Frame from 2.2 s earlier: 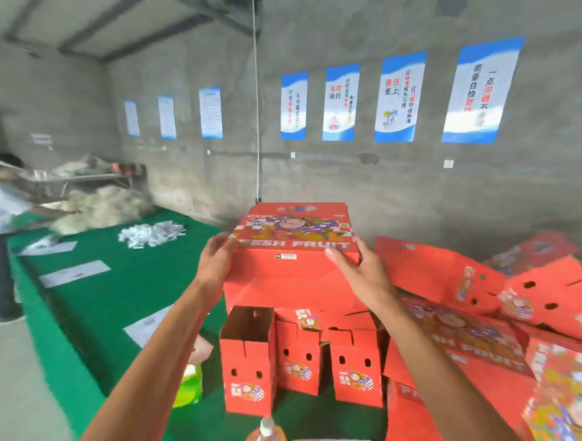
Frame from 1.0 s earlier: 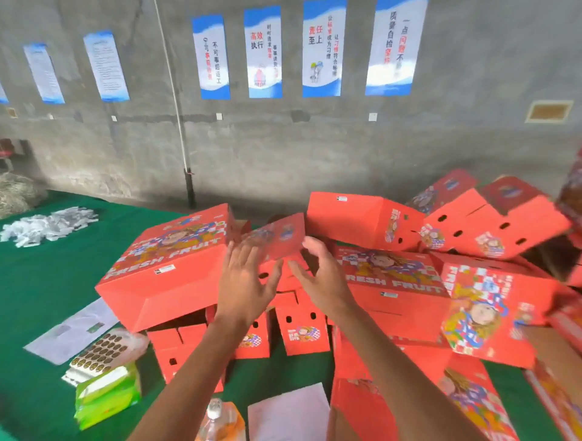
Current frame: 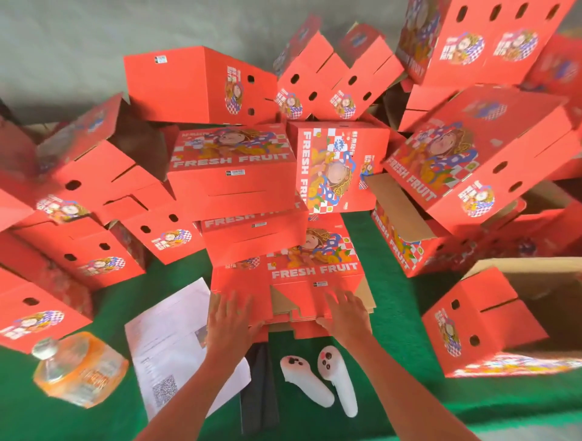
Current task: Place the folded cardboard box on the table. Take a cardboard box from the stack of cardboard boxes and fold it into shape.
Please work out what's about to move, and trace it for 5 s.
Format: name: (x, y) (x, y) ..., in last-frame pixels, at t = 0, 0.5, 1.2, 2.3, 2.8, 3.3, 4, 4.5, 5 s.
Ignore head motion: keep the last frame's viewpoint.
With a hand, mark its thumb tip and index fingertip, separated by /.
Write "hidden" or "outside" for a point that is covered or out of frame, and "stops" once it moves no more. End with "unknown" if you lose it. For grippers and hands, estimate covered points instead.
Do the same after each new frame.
red Fresh Fruit cardboard box: (289, 277) (303, 266) (298, 248) (289, 237) (289, 256) (287, 264) (289, 263) (268, 86) (96, 36)
left hand: (256, 322)/(248, 296) (249, 248)/(255, 253) (173, 198)/(172, 184) (271, 199)/(274, 174) (246, 219)/(268, 209) (278, 212)/(263, 193) (222, 197)/(223, 220) outside/(106, 32) outside
right hand: (316, 317)/(324, 287) (372, 278)/(394, 270) (369, 232)/(375, 238) (344, 218)/(331, 204) (339, 200)/(317, 191) (305, 215)/(326, 183) (343, 199)/(348, 213) outside outside

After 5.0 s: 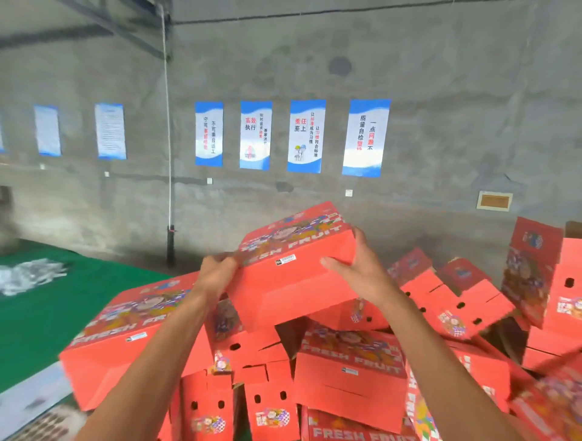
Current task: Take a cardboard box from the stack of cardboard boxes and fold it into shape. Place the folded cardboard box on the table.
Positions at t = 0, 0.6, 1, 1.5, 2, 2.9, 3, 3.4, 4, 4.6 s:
red Fresh Fruit cardboard box: (293, 266) (239, 292) (216, 307) stops
left hand: (248, 254)/(249, 265) (252, 265)/(252, 272) (286, 279)/(282, 268) outside/(365, 437) outside (376, 426)/(380, 438) (376, 403)/(385, 412) (341, 413)/(345, 402) outside outside/(425, 408)
right hand: (323, 262)/(340, 229) (275, 282)/(281, 258) (299, 289)/(305, 268) outside/(419, 439) outside outside outside outside outside outside

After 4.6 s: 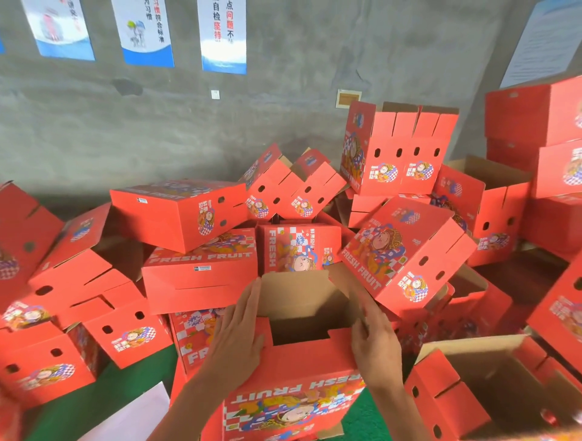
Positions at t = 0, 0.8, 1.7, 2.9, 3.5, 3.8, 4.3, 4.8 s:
red Fresh Fruit cardboard box: (296, 359) (292, 363) (300, 288) (91, 173) (61, 181) (67, 195) stops
left hand: (258, 334)/(254, 279) (281, 333)/(267, 307) (248, 245)/(248, 250) outside (75, 174)/(77, 167) (161, 256)/(158, 242) (221, 424)/(179, 369) (210, 439)/(212, 412)
right hand: (357, 324)/(359, 289) (315, 322)/(346, 294) (353, 228)/(367, 252) (125, 153)/(143, 121) (136, 187)/(142, 155) (214, 234)/(225, 206) (276, 379)/(285, 345) (286, 427)/(284, 385)

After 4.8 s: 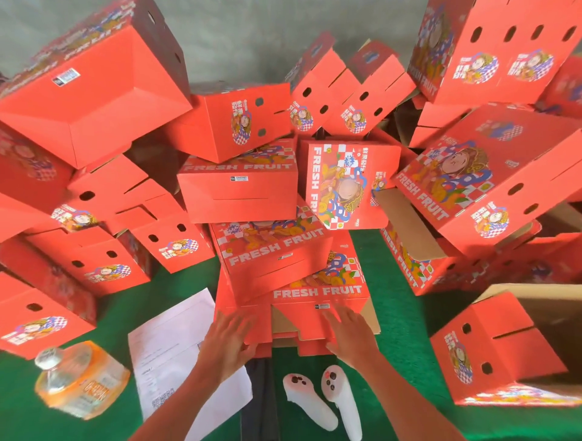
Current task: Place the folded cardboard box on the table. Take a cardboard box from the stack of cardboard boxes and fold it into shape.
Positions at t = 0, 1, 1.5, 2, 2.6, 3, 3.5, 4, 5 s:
red Fresh Fruit cardboard box: (296, 300) (300, 244) (310, 278) (312, 278) (309, 272) (303, 273) (302, 278) (306, 280) (339, 53)
left hand: (252, 341)/(254, 320) (264, 219)/(259, 227) (200, 218)/(206, 222) (250, 238)/(261, 203) (264, 232)/(279, 185) (259, 224)/(271, 179) (302, 250)/(290, 216) (289, 226)/(256, 202) outside
right hand: (323, 340)/(323, 305) (312, 263)/(319, 262) (317, 238)/(354, 248) (337, 249)/(349, 218) (384, 229)/(399, 192) (350, 235)/(349, 239) (329, 239)/(366, 205) (348, 222)/(364, 236) outside

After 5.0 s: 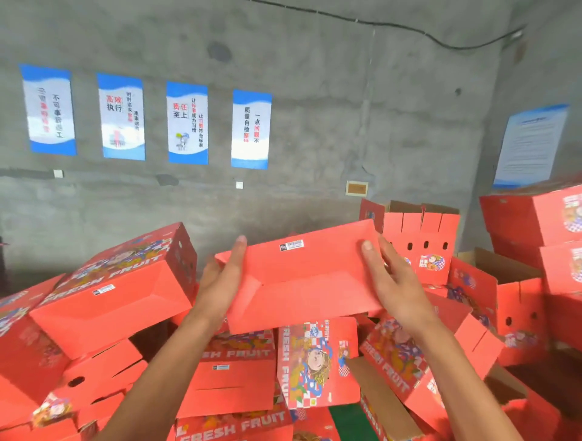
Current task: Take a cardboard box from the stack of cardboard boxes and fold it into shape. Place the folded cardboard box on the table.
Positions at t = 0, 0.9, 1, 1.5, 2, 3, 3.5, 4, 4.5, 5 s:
red Fresh Fruit cardboard box: (302, 275) (246, 213) (247, 214) (222, 240) (223, 240) (223, 240) (223, 240) (223, 240) hidden hidden
left hand: (243, 237)/(250, 257) (197, 210)/(200, 216) (200, 211)/(218, 217) (213, 248)/(198, 229) (219, 282)/(209, 259) outside outside outside outside outside
right hand: (369, 244)/(359, 236) (244, 232)/(275, 212) (239, 234)/(267, 215) (230, 262)/(240, 243) (254, 288)/(267, 269) outside outside outside outside outside

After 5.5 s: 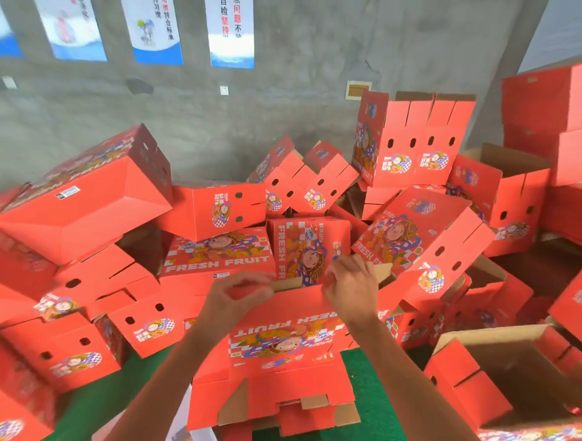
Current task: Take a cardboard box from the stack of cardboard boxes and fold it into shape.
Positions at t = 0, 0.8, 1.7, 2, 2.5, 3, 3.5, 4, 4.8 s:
red Fresh Fruit cardboard box: (291, 323) (295, 343) (314, 348) (315, 348) (314, 350) (314, 359) (317, 363) (317, 302) (345, 217)
left hand: (270, 286)/(270, 284) (283, 291)/(294, 284) (268, 325)/(294, 280) (294, 314)/(293, 282) (285, 315)/(293, 273) (313, 327)/(287, 285) (282, 295)/(257, 312) (257, 262)/(256, 287) (319, 189)/(308, 174)
right hand: (337, 287)/(330, 280) (298, 302)/(308, 293) (326, 320)/(346, 297) (350, 310)/(390, 273) (355, 305)/(358, 320) (335, 316)/(373, 295) (377, 298)/(370, 326) (382, 238)/(385, 246) (381, 240)/(406, 204)

